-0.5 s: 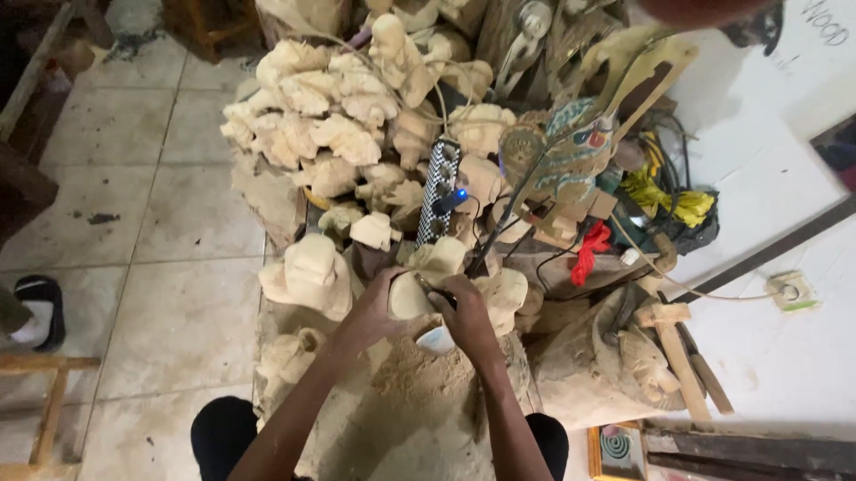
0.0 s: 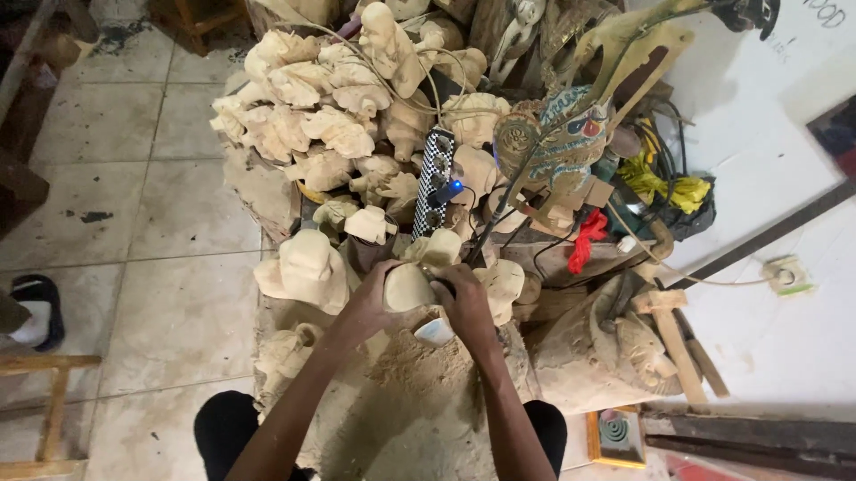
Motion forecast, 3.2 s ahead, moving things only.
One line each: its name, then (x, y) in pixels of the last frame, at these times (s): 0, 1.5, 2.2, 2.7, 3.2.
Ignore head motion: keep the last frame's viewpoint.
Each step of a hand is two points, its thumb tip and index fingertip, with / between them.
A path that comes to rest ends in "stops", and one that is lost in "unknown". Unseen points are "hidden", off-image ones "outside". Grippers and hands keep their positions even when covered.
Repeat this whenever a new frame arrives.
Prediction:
left hand: (415, 312)/(405, 259) (437, 314)/(417, 262) (425, 315)/(413, 259) stops

